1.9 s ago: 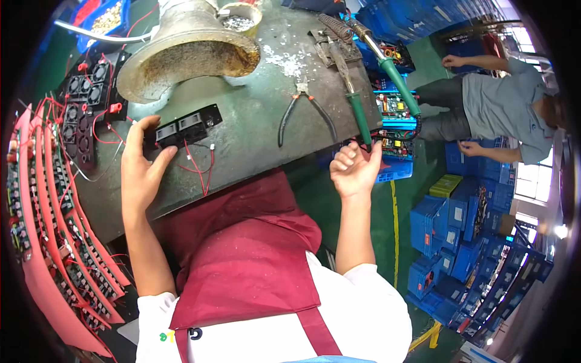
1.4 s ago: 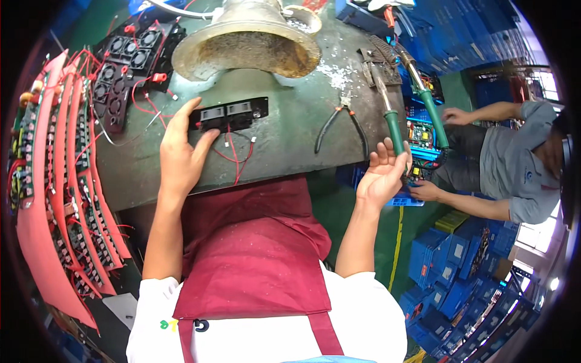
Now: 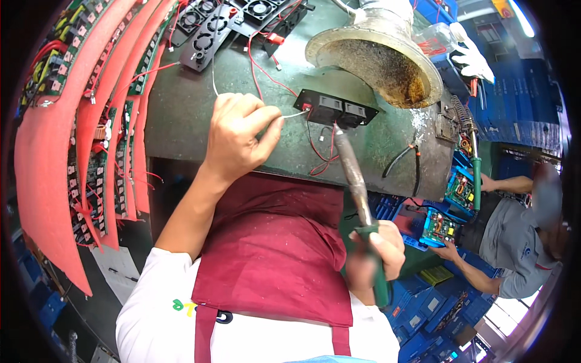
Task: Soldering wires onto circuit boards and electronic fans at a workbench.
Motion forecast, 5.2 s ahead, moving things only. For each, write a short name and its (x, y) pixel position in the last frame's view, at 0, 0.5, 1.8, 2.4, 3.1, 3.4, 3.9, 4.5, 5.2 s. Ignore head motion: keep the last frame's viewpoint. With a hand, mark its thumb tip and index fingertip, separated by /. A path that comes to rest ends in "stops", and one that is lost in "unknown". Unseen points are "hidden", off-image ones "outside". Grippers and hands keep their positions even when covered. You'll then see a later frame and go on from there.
green-handled soldering iron: (366, 221) (316, 183) (448, 222) (416, 241) (328, 184) (322, 177) (326, 176) stops
silver solder wire: (219, 96) (194, 90) (239, 93) (225, 96) (226, 96) (224, 94) (226, 95) stops
left hand: (279, 121)/(276, 116) (265, 106)/(263, 86) (331, 126)/(363, 103) (265, 114)/(266, 103) (281, 123)/(280, 116) (278, 121)/(278, 115) unknown
right hand: (360, 270)/(375, 236) (335, 251)/(358, 215) (444, 256)/(445, 228) (400, 285)/(408, 252) (323, 218)/(333, 199) (319, 214)/(329, 195) (322, 212)/(332, 194) (324, 211)/(333, 195) (326, 213)/(337, 194)

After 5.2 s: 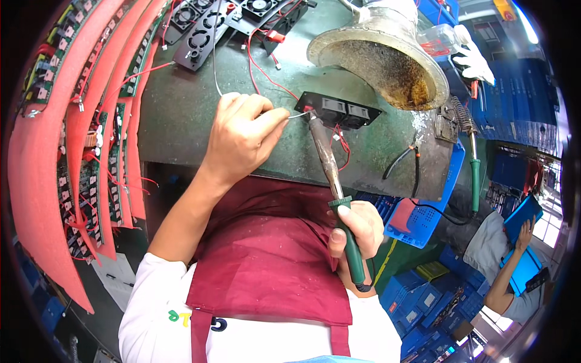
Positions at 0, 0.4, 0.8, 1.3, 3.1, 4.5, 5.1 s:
green-handled soldering iron: (339, 196) (329, 193) (326, 193) (327, 197) (324, 195) (325, 198) (412, 163)
silver solder wire: (223, 97) (224, 97) (224, 96) (218, 97) hidden (226, 95) (190, 92)
right hand: (330, 228)/(342, 208) (319, 220)/(328, 208) (317, 219)/(325, 207) (319, 222)/(326, 211) (317, 222)/(325, 208) (317, 222)/(323, 212) (403, 203)/(414, 174)

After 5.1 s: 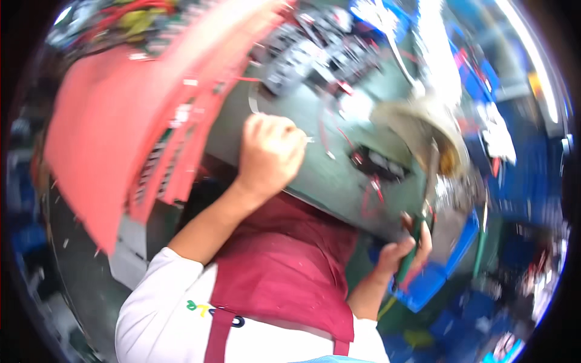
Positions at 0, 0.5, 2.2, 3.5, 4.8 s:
green-handled soldering iron: (423, 212) (429, 226) (436, 300) (446, 241) (446, 241)
silver solder wire: (258, 114) (285, 122) stops
green circuit board with yellow transformers: hidden hidden hidden (326, 221) (345, 221)
left hand: (302, 142)/(298, 141) (65, 293)/(67, 274) unknown
right hand: (411, 241)/(423, 223) (420, 265)/(428, 244) (437, 324)/(439, 313) (350, 220)/(371, 200) (375, 218)/(379, 216)

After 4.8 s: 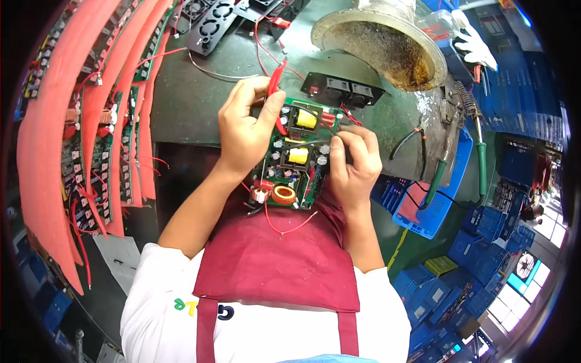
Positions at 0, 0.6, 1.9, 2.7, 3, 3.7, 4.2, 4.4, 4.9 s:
green circuit board with yellow transformers: (296, 154) (296, 146) (296, 152) (294, 160) (290, 159) (288, 158) (292, 166) stops
left hand: (281, 95)/(274, 90) (276, 134)/(263, 127) (295, 107)/(297, 104) (296, 123)/(274, 121) (287, 128)/(279, 120) (285, 107)/(288, 104) (293, 120)/(292, 116) (297, 123)/(295, 114) (291, 123)/(286, 111)
right hand: (334, 140)/(338, 136) (332, 129)/(337, 123) (332, 135)/(337, 131) (332, 142)/(336, 138) (325, 143)/(330, 138) (287, 176)/(322, 139) (295, 180)/(328, 150) (298, 181)/(331, 145) (299, 180)/(333, 132)

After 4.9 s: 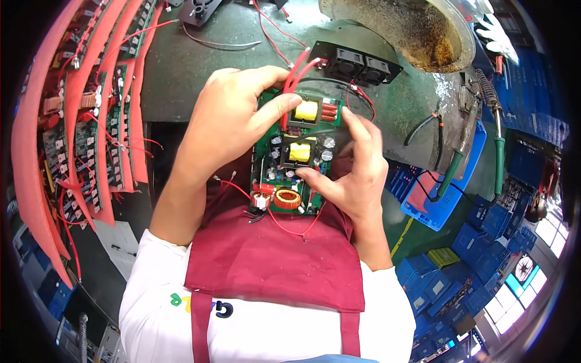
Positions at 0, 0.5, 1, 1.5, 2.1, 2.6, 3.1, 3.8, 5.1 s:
green circuit board with yellow transformers: (297, 151) (293, 153) (292, 151) (294, 151) (293, 146) (289, 150) (291, 150) (293, 151) (318, 153)
left hand: (293, 95)/(288, 80) (278, 91)/(284, 83) (271, 93)/(279, 81) (275, 86)/(278, 82) (276, 70)/(290, 68) (292, 77)/(288, 73) (308, 78)/(308, 74) (319, 90)/(314, 91) (329, 84)/(317, 86)
right hand: (302, 167)/(346, 109) (341, 112)/(345, 85) (342, 106)/(333, 89) (346, 108)/(336, 95) (346, 113)/(338, 91) (327, 119)/(330, 92) (303, 128)/(331, 87) (332, 106)/(328, 71) (464, 194)/(452, 191)

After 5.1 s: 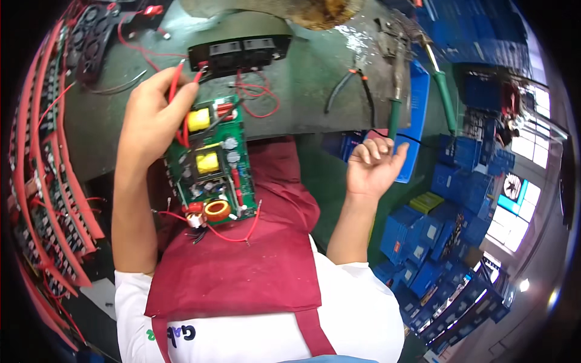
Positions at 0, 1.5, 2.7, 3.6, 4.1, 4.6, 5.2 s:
green-handled soldering iron: (397, 97) (248, 154) (209, 137) (211, 133) (210, 137) (206, 143) (204, 137)
green circuit board with yellow transformers: (207, 161) (176, 166) (167, 162) stops
left hand: (192, 86)/(185, 92) (163, 90)/(155, 99) (154, 92)/(149, 99) (158, 91)/(147, 99) (154, 90)/(148, 97) (152, 91)/(150, 98) (157, 89)/(147, 97)
right hand: (408, 145)/(390, 146) (254, 198)/(272, 159) (203, 174)/(218, 141) (201, 171)/(223, 136) (202, 175)/(223, 141) (202, 174)/(213, 150) (199, 177)/(215, 143)

